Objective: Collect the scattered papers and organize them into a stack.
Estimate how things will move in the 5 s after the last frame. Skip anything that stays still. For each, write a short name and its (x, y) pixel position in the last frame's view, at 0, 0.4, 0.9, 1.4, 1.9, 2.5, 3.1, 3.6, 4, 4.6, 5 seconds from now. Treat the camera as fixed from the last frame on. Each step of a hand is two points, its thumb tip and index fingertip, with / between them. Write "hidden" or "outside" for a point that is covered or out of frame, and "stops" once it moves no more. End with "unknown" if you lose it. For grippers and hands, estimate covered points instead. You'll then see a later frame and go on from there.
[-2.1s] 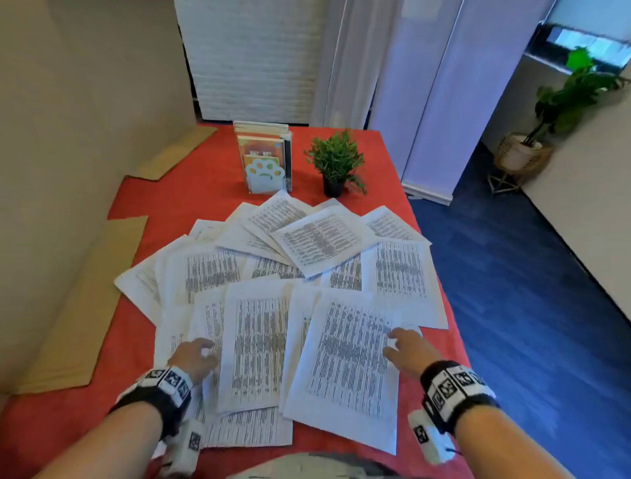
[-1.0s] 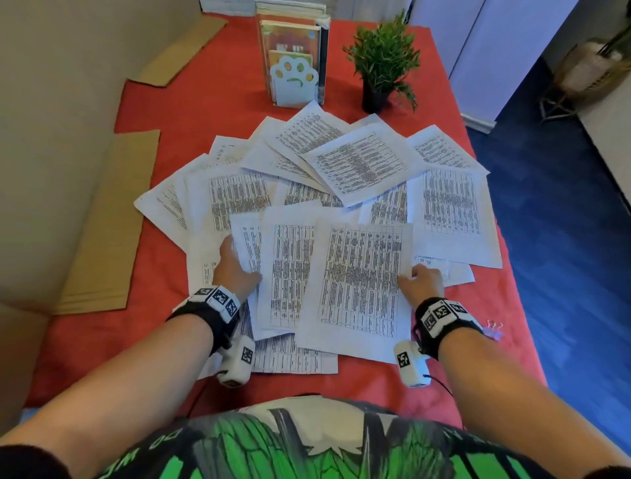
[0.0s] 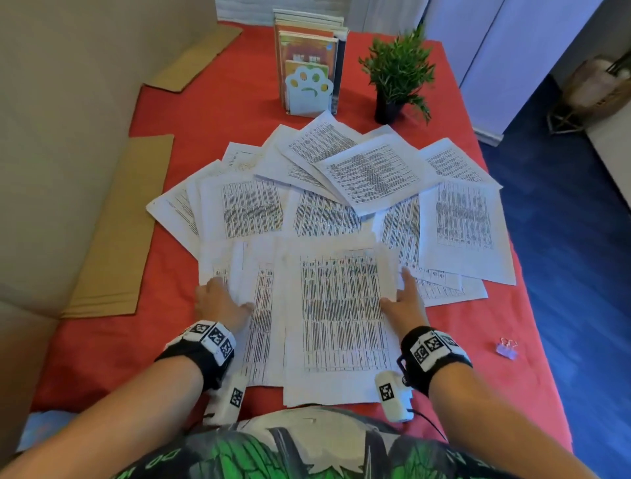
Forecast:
first stack of printed papers: (330, 316) (314, 309) (331, 312) (338, 298) (330, 276) (300, 270) (299, 271) (297, 266) (291, 279) (295, 279) (301, 285)
printed paper sheet: (466, 227) (466, 227) (466, 227) (466, 227) (466, 227) (462, 221) (421, 225) (367, 233) (357, 239) hidden hidden
left hand: (250, 305)/(225, 289) (242, 303)/(247, 291) (226, 307)/(210, 294) (245, 256)/(248, 259) (290, 270)/(281, 256) (259, 263)/(255, 251) (255, 267)/(253, 254) (256, 264)/(255, 254) (248, 277)/(246, 262) (255, 280)/(250, 266) (254, 283)/(255, 268)
right hand: (382, 302)/(394, 271) (364, 304)/(361, 294) (379, 304)/(375, 293) (381, 290)/(381, 267) (390, 255)/(384, 243) (459, 263)/(450, 234) (449, 258)/(464, 232) (372, 275)/(362, 247) (394, 244)/(378, 234) (364, 254)/(355, 244) (391, 265)/(405, 240)

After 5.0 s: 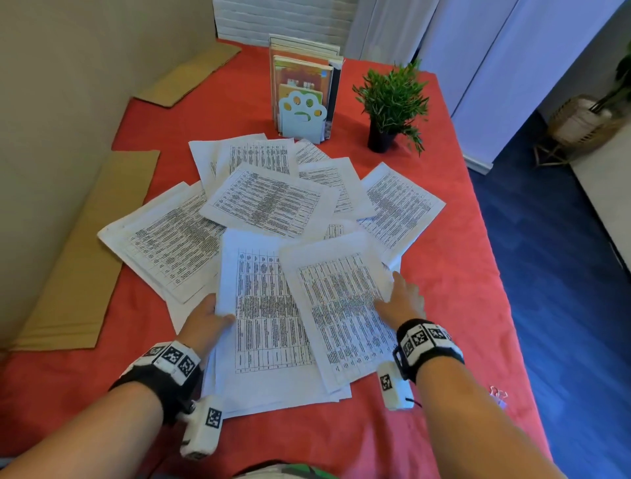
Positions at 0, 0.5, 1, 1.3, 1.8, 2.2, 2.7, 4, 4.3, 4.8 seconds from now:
first stack of printed papers: (281, 321) (311, 302) (335, 323) (354, 306) (347, 287) (336, 294) (323, 301) (312, 276) (312, 239) (316, 268)
printed paper sheet: (270, 202) (270, 202) (271, 203) (251, 206) (259, 256) (262, 279) hidden hidden hidden hidden
left hand: (230, 318)/(232, 301) (269, 297)/(273, 279) (268, 246)/(264, 227) (248, 239)/(244, 236) (229, 293)/(251, 272) (243, 297)/(254, 257) (260, 279)/(252, 268) (266, 278)/(260, 255) (275, 266)/(259, 231) (273, 282)/(257, 241)
right hand: (378, 303)/(394, 276) (356, 300)/(360, 283) (380, 324)/(376, 310) (395, 311)/(395, 294) (393, 289)/(385, 285) (382, 297)/(376, 292) (372, 297)/(368, 297) (367, 296)/(364, 266) (370, 280)/(372, 241) (366, 301)/(366, 271)

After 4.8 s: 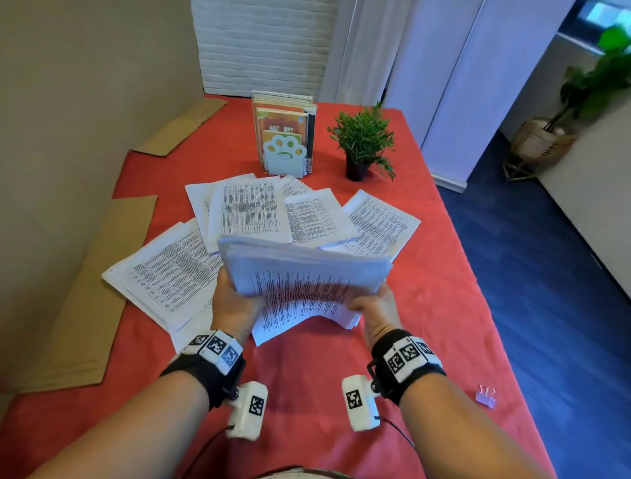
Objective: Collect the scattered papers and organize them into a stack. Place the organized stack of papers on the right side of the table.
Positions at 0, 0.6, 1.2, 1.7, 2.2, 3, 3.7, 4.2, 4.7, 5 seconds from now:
first stack of printed papers: (306, 284) (299, 275) (308, 275) (294, 275) (282, 296) (232, 302) (248, 301) (327, 283) (415, 277) (416, 272)
left hand: (268, 301)/(252, 265) (276, 293)/(257, 262) (282, 294)/(261, 267) (263, 283)/(256, 269) (249, 311)/(245, 298) (200, 326)/(195, 310) (216, 323)/(210, 306) (295, 291)/(291, 280) (276, 278)/(260, 263) (193, 302)/(155, 305)
right hand: (352, 310)/(349, 283) (368, 268)/(356, 223) (346, 290)/(364, 256) (346, 289)/(346, 277) (365, 291)/(362, 282) (344, 285)/(345, 261) (336, 313)/(317, 290) (364, 270)/(358, 289) (466, 286)/(459, 276) (429, 270)/(430, 249)

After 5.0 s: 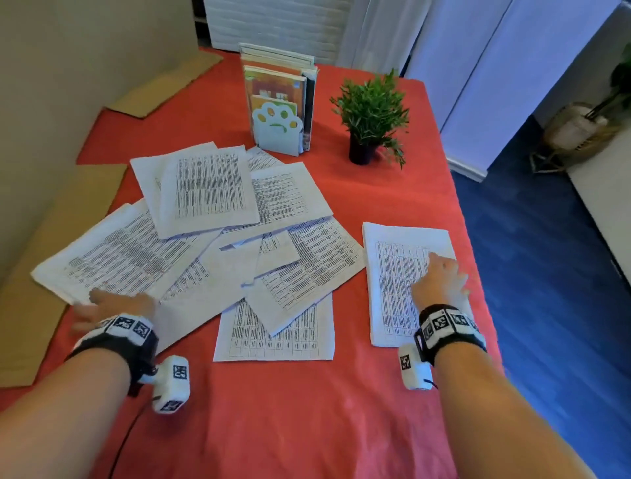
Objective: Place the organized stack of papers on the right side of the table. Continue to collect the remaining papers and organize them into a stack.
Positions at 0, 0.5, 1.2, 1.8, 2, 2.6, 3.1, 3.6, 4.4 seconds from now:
second stack of printed papers: (217, 252) (216, 257) (208, 279) (215, 312) (209, 335) (221, 314) (231, 322) (247, 339) (290, 342)
left hand: (144, 300)/(100, 299) (123, 309)/(104, 275) (137, 300)/(113, 261) (159, 333)/(155, 294) (138, 362)/(141, 326) (188, 275)/(174, 272) (148, 344)/(154, 331) (172, 365)/(180, 310) (178, 329)/(172, 292)
right hand: (427, 284)/(431, 258) (320, 250)/(340, 228) (279, 239)/(299, 216) (290, 298)/(279, 276) (296, 316)/(284, 293) (264, 303)/(264, 308) (326, 328)/(334, 298) (329, 337)/(322, 323) (343, 335)/(340, 345)

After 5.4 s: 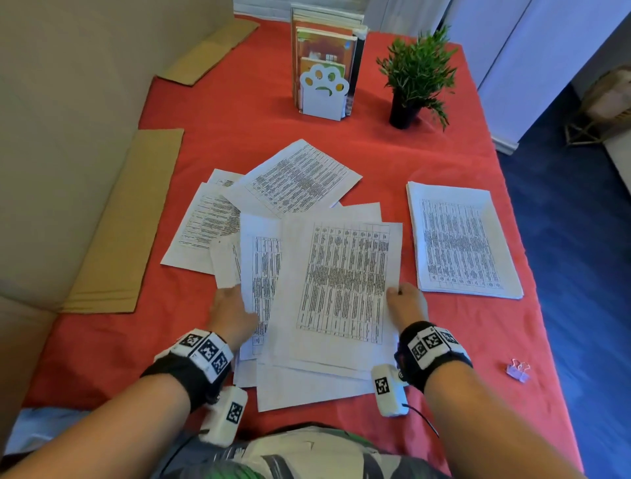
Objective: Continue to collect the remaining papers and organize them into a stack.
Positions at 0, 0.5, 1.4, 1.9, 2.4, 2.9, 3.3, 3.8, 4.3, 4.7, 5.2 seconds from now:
second stack of printed papers: (330, 294) (315, 313) (357, 283) (303, 304) (335, 282) (363, 247) (331, 264) (338, 271) (341, 288) (340, 312) (324, 274)
left hand: (252, 315)/(253, 306) (274, 302)/(268, 274) (255, 274)/(252, 232) (231, 271)/(220, 249) (253, 228)/(253, 215) (264, 276)/(264, 279) (231, 265)/(230, 266) (285, 274)/(285, 278) (253, 249)/(250, 229) (257, 263)/(245, 221) (270, 259)/(270, 268)
right hand: (396, 288)/(395, 298) (366, 308)/(370, 284) (395, 290)/(394, 274) (342, 290)/(335, 276) (376, 282)/(370, 266) (398, 262)/(398, 246) (371, 271)/(368, 263) (379, 276)/(380, 267) (386, 289)/(377, 269) (387, 297)/(375, 278) (367, 274)/(365, 258)

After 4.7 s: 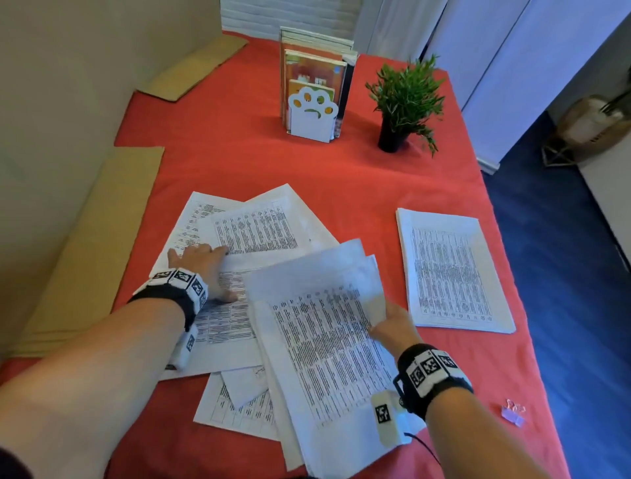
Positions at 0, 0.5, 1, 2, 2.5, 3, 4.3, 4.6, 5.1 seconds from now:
second stack of printed papers: (327, 351) (311, 310) (322, 299) (296, 311) (301, 355) (300, 357) (335, 336) (316, 342) (319, 336)
left hand: (239, 297)/(227, 249) (252, 295)/(252, 303) (249, 284)/(230, 282) (257, 303)/(255, 306) (201, 289)/(154, 282) (197, 298)/(161, 272) (250, 300)/(243, 321) (251, 317)/(245, 326) (254, 275)/(252, 266)
right hand: (377, 334)/(364, 313) (356, 309)/(354, 292) (365, 300)/(362, 286) (336, 308)/(338, 290) (354, 325)/(344, 318) (343, 320)/(333, 315) (378, 341)/(376, 327) (361, 350)/(358, 338) (363, 340)/(356, 319)

